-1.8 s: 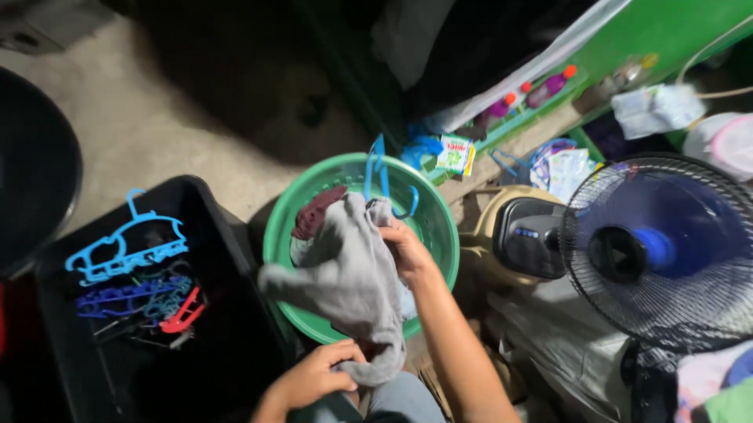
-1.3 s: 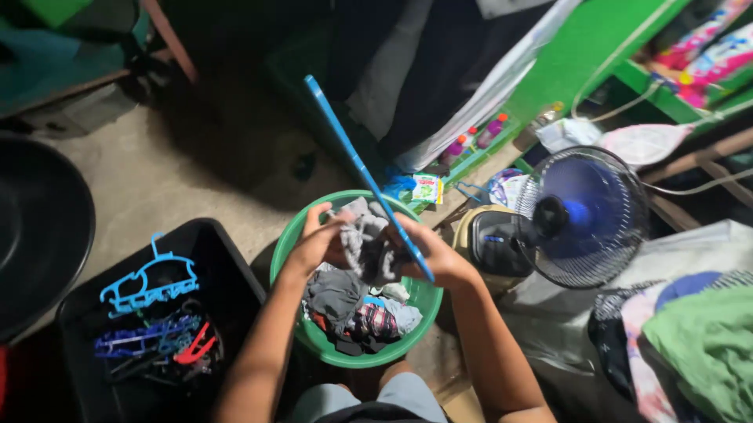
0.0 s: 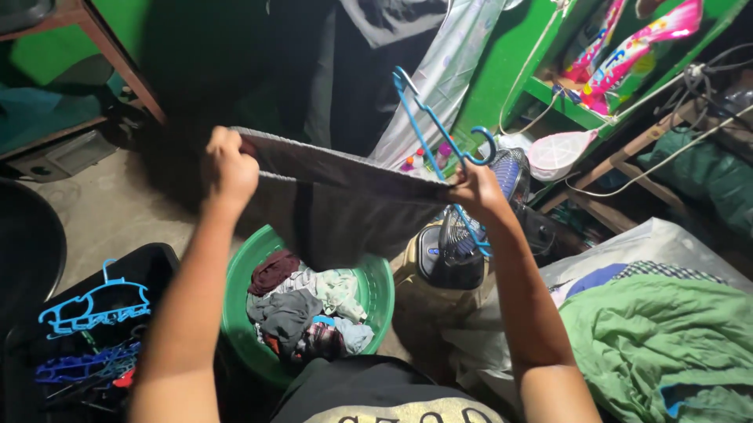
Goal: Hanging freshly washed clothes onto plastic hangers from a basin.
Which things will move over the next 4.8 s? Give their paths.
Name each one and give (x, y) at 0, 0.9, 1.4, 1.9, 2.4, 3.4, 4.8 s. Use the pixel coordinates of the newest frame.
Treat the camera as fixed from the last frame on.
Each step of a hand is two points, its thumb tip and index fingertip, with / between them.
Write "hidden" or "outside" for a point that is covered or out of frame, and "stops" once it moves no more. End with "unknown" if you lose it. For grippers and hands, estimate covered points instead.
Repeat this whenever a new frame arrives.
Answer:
blue plastic hanger: (447, 159) (375, 178) (421, 171) (524, 234) (731, 379) outside hidden
light grey garment: (347, 200) (353, 234) (389, 216) (470, 284) outside outside hidden
left hand: (239, 154)/(245, 152) (349, 188)/(371, 176) (310, 154)/(315, 145) (484, 242)/(486, 223) (667, 360)/(692, 344) (592, 358)/(611, 332) (213, 385)/(214, 383)
right hand: (443, 193)/(453, 175) (438, 185)/(425, 193) (426, 177)/(447, 184) (512, 253)/(541, 243) outside (603, 353)/(605, 340) outside

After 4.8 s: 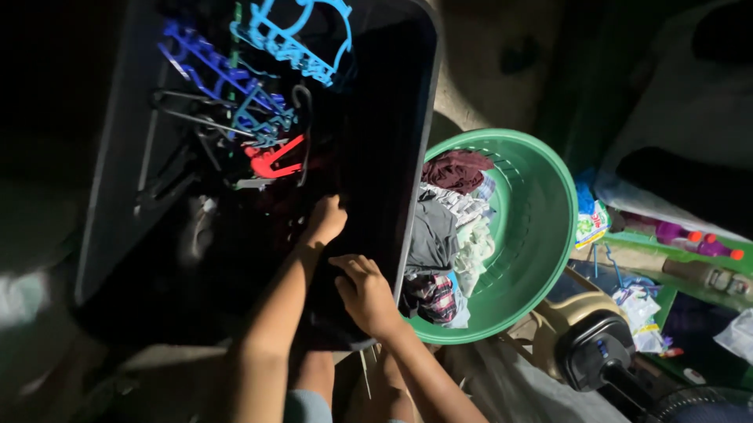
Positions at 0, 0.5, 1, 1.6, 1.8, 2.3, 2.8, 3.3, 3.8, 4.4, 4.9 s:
black plastic hanger: (165, 176) (165, 176) (165, 176) (165, 176) (142, 151) (94, 212) (235, 295) (590, 211) (569, 216) (576, 222) (579, 228)
orange-red garment: (376, 193) (376, 193) (376, 193) (376, 193) (376, 193) (376, 193) (376, 193) (376, 193) (376, 193) (365, 176) (384, 194)
dark grey garment: (431, 235) (431, 235) (431, 235) (431, 235) (431, 235) (431, 235) (431, 235) (431, 235) (401, 157) (415, 163) (415, 163)
black garment: hidden hidden hidden hidden hidden hidden hidden hidden (431, 195) (489, 338) (489, 338)
left hand: (342, 205)/(342, 202) (320, 207)/(319, 192) (322, 204)/(316, 184) (185, 180)/(191, 188) (157, 167)/(168, 185) (143, 221)/(149, 235) (121, 258)/(142, 275) (414, 236)/(415, 233) (417, 206)/(411, 184) (405, 198)/(404, 188) (435, 227)/(429, 225)
right hand: (340, 281)/(333, 258) (344, 269)/(338, 250) (333, 264)/(328, 245) (321, 272)/(315, 255) (318, 273)/(313, 255) (320, 269)/(314, 251) (317, 267)/(311, 251) (546, 231)/(526, 215) (549, 241)/(535, 239) (541, 249)/(529, 244) (539, 250)/(526, 247)

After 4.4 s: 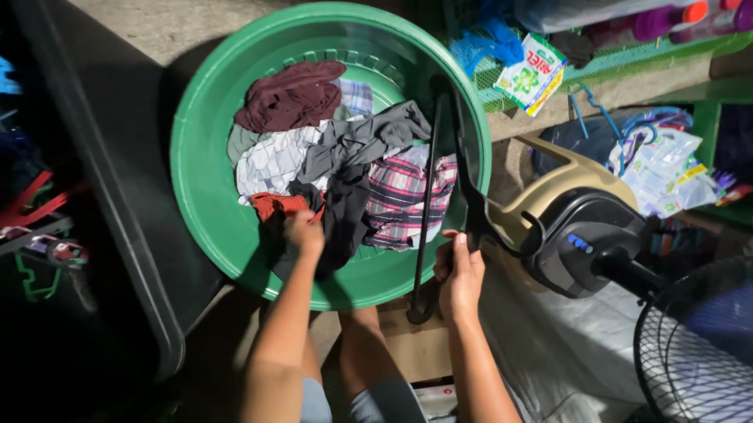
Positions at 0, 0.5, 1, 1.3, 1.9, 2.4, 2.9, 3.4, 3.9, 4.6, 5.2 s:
black plastic hanger: (459, 202) (452, 221) (375, 361) (562, 243) hidden hidden hidden hidden hidden hidden hidden
orange-red garment: (280, 207) (291, 231) outside outside hidden hidden hidden hidden outside hidden hidden
left hand: (316, 220)/(309, 210) (341, 253)/(339, 250) outside outside unknown
right hand: (462, 237)/(446, 235) (457, 242)/(442, 242) (369, 308)/(399, 258) (492, 236)/(506, 213) outside unknown

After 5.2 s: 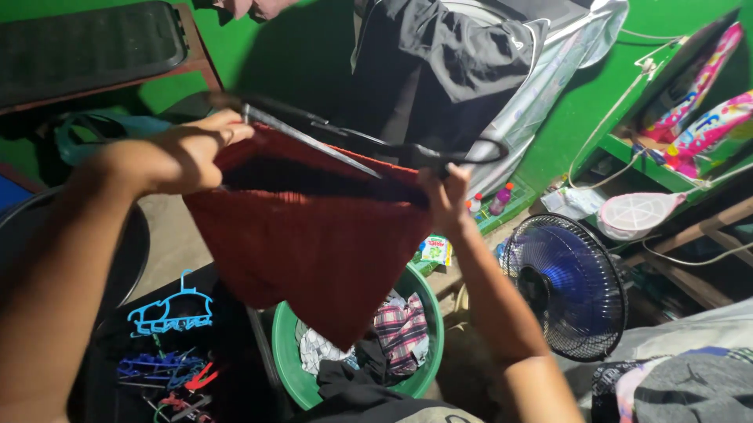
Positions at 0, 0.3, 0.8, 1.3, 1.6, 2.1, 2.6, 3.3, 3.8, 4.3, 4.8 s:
black plastic hanger: (382, 147) (397, 149) (442, 180) (598, 315) outside outside outside hidden hidden hidden hidden
orange-red garment: (312, 235) (334, 201) (420, 271) (480, 347) outside outside outside outside hidden hidden hidden
lilac garment: hidden hidden hidden hidden hidden hidden hidden hidden hidden (301, 336) (260, 360)
pink plaid garment: (400, 333) (400, 333) (400, 333) (400, 333) (400, 333) (400, 333) (400, 333) (400, 333) (360, 321) (294, 348) (298, 363)
pale blue garment: hidden hidden hidden hidden hidden hidden hidden hidden hidden (331, 352) (312, 353)
left hand: (222, 173)/(259, 125) (221, 172)/(247, 129) (342, 278)/(361, 254) (545, 308)/(542, 294) outside outside outside outside (317, 404)/(317, 395) (276, 375)/(265, 376) (278, 380)/(261, 377)
right hand: (430, 174)/(431, 179) (425, 171)/(438, 178) (450, 202)/(467, 196) (636, 382)/(694, 363) outside outside outside (400, 405)/(397, 388) (367, 332)/(388, 310) (290, 380)/(286, 371) (327, 347)/(327, 328)

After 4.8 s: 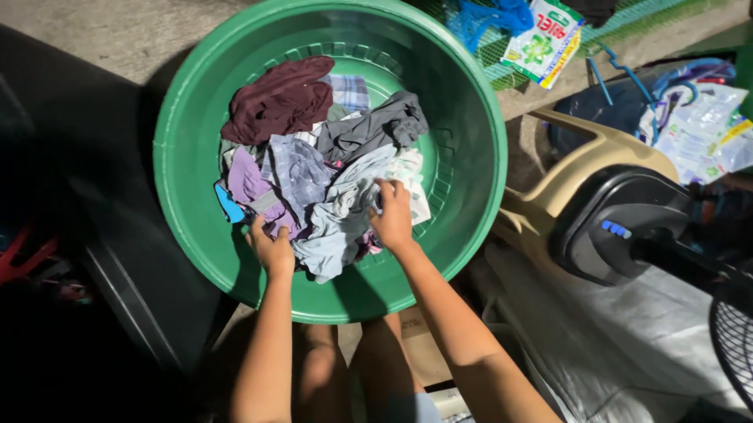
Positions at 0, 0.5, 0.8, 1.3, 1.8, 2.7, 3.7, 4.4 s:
lilac garment: (256, 194) (249, 184) (273, 225) (316, 416) hidden (312, 42) (230, 409) outside
pink plaid garment: (327, 258) (350, 300) (366, 330) stops
pale blue garment: (344, 217) (372, 203) (378, 206) (443, 258) stops
left hand: (285, 225)/(259, 215) (317, 202)/(298, 190) (238, 204)/(236, 193) outside unknown
right hand: (370, 211)/(376, 181) (398, 243)/(391, 230) (396, 238)/(393, 219) (323, 369)/(277, 340) unknown

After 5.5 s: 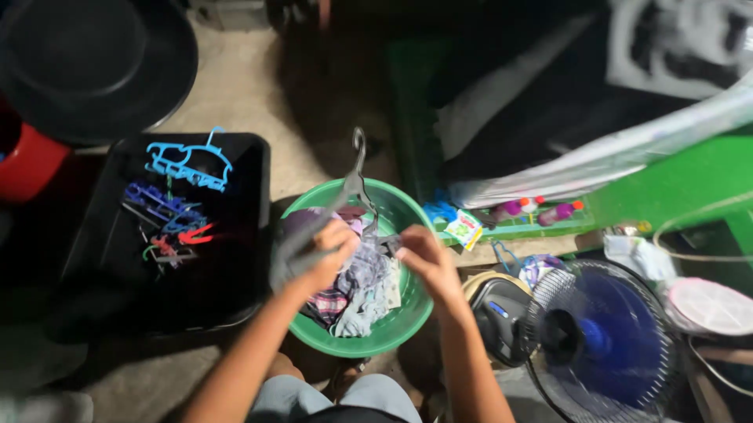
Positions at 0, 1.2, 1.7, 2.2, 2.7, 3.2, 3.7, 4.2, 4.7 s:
lilac garment: (312, 235) (329, 223) (391, 176) (392, 204) (433, 212) (508, 328) outside outside outside
black plastic hanger: (335, 211) (443, 157) (457, 114) (491, 163) (469, 121) (557, 297) outside outside outside
left hand: (352, 246)/(357, 238) (307, 216)/(387, 141) (282, 226)/(331, 125) (434, 177)/(474, 146) (425, 132)/(466, 109) (558, 307)/(611, 301) outside outside outside
right hand: (398, 254)/(403, 235) (501, 180)/(497, 173) (484, 143)/(496, 141) (492, 194)/(525, 180) (655, 268)/(661, 258) (576, 411)/(616, 390) outside outside outside

